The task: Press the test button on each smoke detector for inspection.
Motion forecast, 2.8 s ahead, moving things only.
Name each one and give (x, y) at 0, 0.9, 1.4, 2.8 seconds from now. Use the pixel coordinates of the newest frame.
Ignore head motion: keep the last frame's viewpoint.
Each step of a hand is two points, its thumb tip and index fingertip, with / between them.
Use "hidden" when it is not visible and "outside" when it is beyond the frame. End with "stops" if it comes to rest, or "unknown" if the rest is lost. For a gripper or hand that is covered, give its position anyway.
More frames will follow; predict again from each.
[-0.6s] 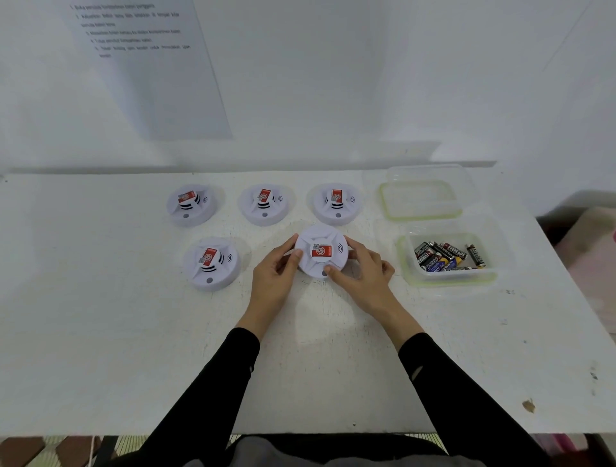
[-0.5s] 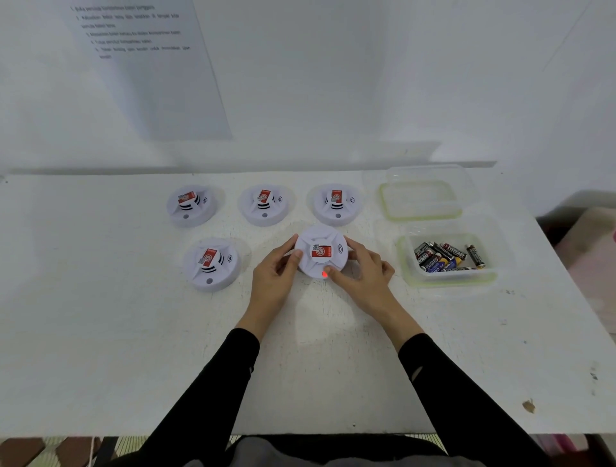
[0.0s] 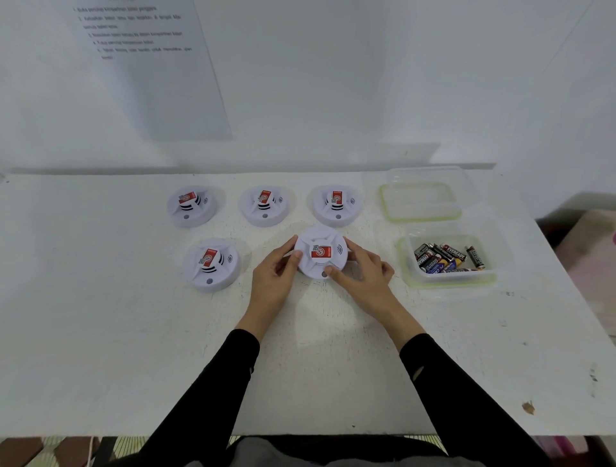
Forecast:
white round smoke detector with red label: (321, 253) (317, 256) (317, 255) (303, 260)
left hand: (298, 253)/(297, 236) (295, 253)/(294, 237) (295, 253)/(293, 237) (280, 253)/(278, 243)
right hand: (329, 264)/(340, 236) (340, 257)/(337, 238) (341, 258)/(338, 238) (325, 263)/(320, 239)

